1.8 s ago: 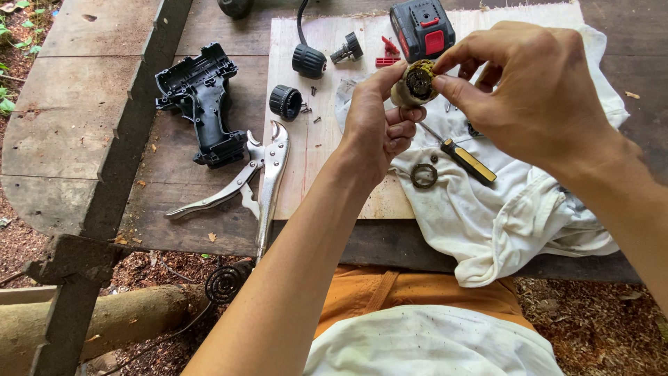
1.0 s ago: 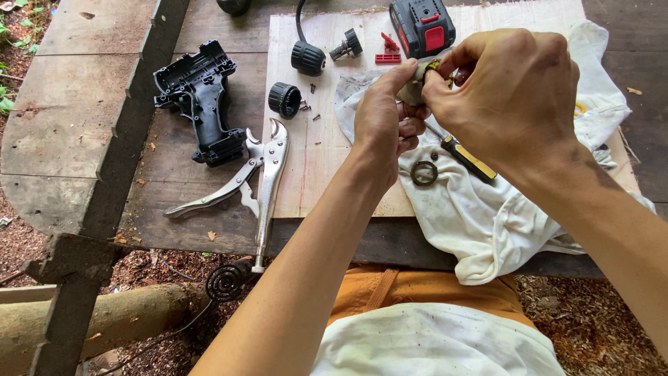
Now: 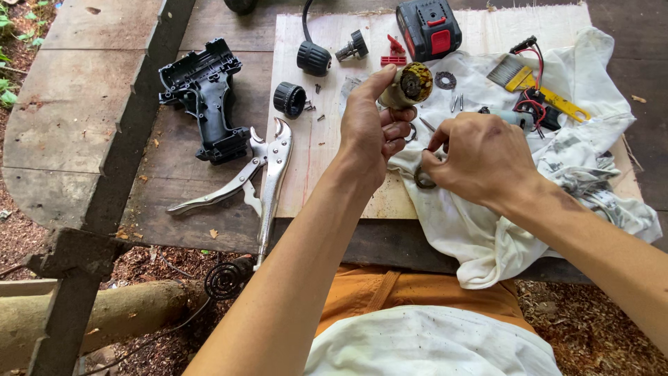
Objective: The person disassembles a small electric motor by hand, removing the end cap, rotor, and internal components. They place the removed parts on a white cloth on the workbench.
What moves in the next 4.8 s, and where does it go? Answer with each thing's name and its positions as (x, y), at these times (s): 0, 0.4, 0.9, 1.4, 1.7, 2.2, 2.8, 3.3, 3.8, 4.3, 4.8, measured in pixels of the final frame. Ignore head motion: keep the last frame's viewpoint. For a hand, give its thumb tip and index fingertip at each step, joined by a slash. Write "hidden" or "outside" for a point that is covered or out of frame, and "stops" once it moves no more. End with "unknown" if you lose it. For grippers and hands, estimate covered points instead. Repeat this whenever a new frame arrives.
greasy cylindrical gearbox housing: (409, 86) (406, 86) (412, 83) (420, 84) (422, 86) (424, 89) (405, 84) (407, 84) (408, 84) (411, 79) (410, 78)
left hand: (388, 70)/(401, 88) (383, 68)/(400, 93) (389, 64)/(406, 86) (401, 64)/(413, 89) (405, 67)/(415, 78) (409, 73)/(416, 71) (379, 71)/(404, 83) (383, 70)/(407, 84) (383, 66)/(408, 84) (398, 57)/(406, 62) (393, 55)/(403, 75)
right hand: (427, 159)/(437, 154) (417, 168)/(426, 158) (450, 87)/(458, 81) (432, 84)/(444, 80) (432, 88)/(447, 90) (434, 99)/(450, 106) (427, 160)/(444, 157) (434, 159)/(442, 154) (451, 85)/(456, 67) (426, 83)/(433, 62) (429, 80)/(436, 68)

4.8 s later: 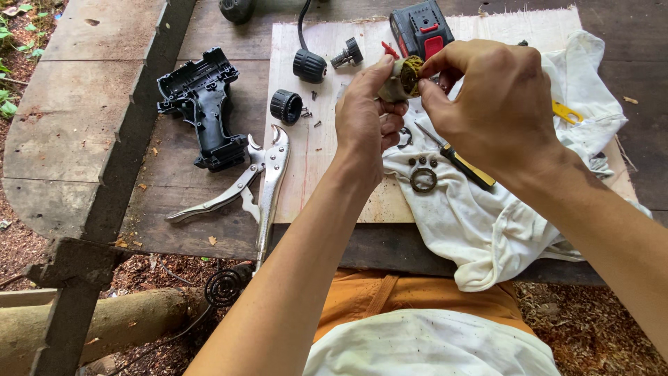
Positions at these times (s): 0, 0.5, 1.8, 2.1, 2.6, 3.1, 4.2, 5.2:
greasy cylindrical gearbox housing: (404, 79) (408, 86) (394, 84) (396, 85) (400, 81) (411, 78) (415, 66) (413, 83)
black and yellow screwdriver: (459, 161) (459, 161) (459, 161) (459, 161) (459, 161) (436, 136) (463, 153) (463, 153)
round metal gear carrier plate: (410, 80) (416, 86) (422, 141) stops
left hand: (386, 56)/(397, 76) (396, 62)/(400, 92) (374, 66)/(388, 91) (376, 68)/(390, 90) (377, 61)/(394, 85) (390, 57)/(412, 78) (399, 45)/(408, 50) (399, 62)/(408, 67)
right hand: (422, 81)/(429, 68) (423, 84)/(444, 75) (434, 143)/(443, 139) (429, 143)/(440, 138) (442, 142)/(463, 144) (447, 142)/(466, 148) (433, 73)/(435, 64) (425, 90)/(432, 84)

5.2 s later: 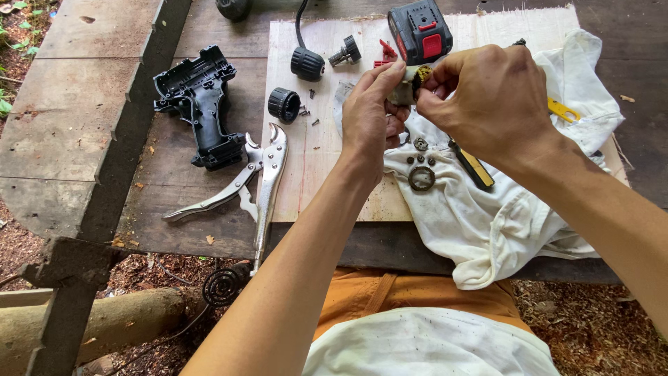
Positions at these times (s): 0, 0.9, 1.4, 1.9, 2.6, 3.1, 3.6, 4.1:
greasy cylindrical gearbox housing: (411, 85) (411, 83) (414, 87) (406, 88) (401, 85) (405, 86) (406, 87) (383, 87)
left hand: (397, 63)/(406, 68) (396, 64)/(404, 64) (402, 68)/(409, 70) (385, 70)/(405, 86) (381, 66)/(399, 87) (393, 68)/(401, 61) (389, 70)/(397, 65) (364, 73)/(374, 92)
right hand: (423, 91)/(430, 85) (424, 91)/(429, 81) (430, 96)/(434, 92) (423, 90)/(431, 86) (422, 90)/(423, 74) (425, 94)/(425, 81) (421, 95)/(428, 92) (431, 122)/(442, 122)

